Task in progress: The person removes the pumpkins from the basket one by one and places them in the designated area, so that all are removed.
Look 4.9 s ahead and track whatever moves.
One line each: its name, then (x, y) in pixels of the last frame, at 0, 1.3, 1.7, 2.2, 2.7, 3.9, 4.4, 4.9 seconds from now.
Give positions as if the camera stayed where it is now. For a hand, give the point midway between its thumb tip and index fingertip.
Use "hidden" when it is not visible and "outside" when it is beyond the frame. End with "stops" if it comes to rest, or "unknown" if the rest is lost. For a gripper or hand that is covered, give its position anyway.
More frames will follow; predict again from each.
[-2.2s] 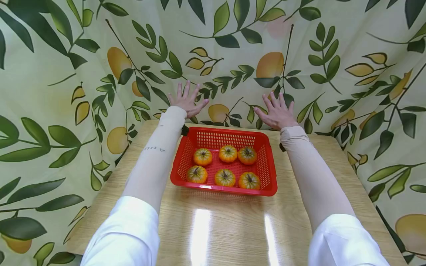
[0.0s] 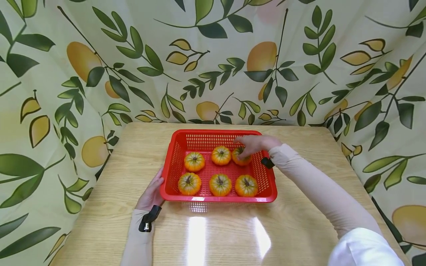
small orange pumpkin: (242, 156) (241, 157) (241, 157) (239, 149) (245, 141) (274, 130) (286, 133) (284, 141)
right hand: (236, 150) (237, 160) (237, 159) (236, 150) (243, 141) (273, 130) (285, 133) (284, 140)

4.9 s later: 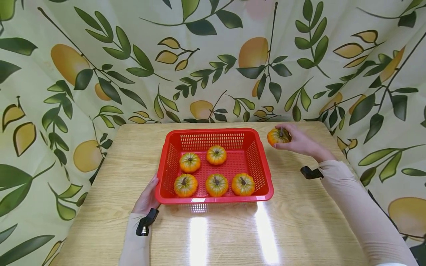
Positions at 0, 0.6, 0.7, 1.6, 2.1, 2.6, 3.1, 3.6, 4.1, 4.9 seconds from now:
small orange pumpkin: (279, 137) (278, 143) (278, 145) (277, 152) stops
left hand: (162, 173) (161, 173) (162, 173) (163, 174) (163, 174) (163, 174) (161, 176) (154, 174) (152, 173) (159, 177)
right hand: (278, 137) (278, 143) (277, 144) (277, 150) (277, 151) (275, 152) (275, 151) (277, 149) (279, 138) (255, 125)

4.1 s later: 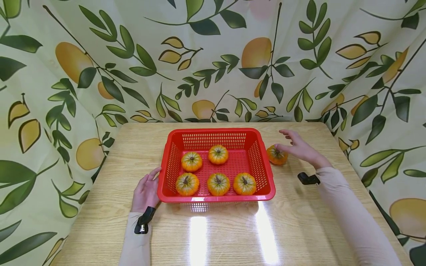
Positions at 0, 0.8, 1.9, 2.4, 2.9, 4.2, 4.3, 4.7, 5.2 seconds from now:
right hand: (281, 138) (257, 125) (225, 129) (217, 137) (213, 144) (214, 149) (214, 149) (215, 153) (215, 156)

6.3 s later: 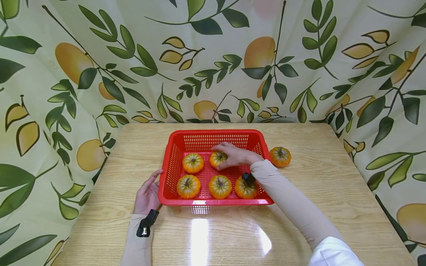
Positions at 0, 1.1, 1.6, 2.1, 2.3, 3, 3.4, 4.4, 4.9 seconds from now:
small orange pumpkin: (218, 160) (220, 160) (220, 160) (219, 159) (219, 159) (223, 154) (225, 154) (237, 147) (247, 140)
right hand: (215, 160) (217, 161) (217, 161) (216, 160) (216, 160) (220, 157) (222, 156) (234, 148) (244, 141)

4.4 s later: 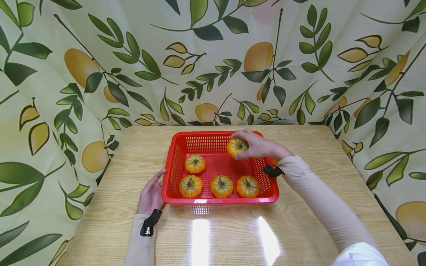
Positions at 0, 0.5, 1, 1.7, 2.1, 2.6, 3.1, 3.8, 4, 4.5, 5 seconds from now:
small orange pumpkin: (238, 147) (247, 141) (255, 138) (265, 134) (268, 135) (275, 134) (280, 133) (289, 133) (291, 132) (295, 133) (300, 136)
right hand: (235, 149) (245, 141) (253, 138) (263, 135) (266, 135) (274, 134) (279, 133) (287, 132) (289, 131) (294, 132) (298, 134)

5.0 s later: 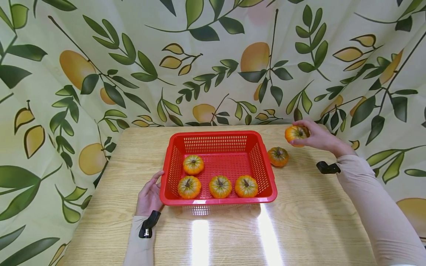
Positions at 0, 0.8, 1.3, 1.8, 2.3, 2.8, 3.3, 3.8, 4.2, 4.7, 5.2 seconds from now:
small orange pumpkin: (297, 135) (302, 140) (306, 143) (306, 146) (304, 150) (302, 153) (300, 155) stops
right hand: (296, 133) (301, 137) (305, 139) (306, 143) (304, 147) (303, 150) (302, 152) (301, 153) (302, 153) (300, 141) (284, 136)

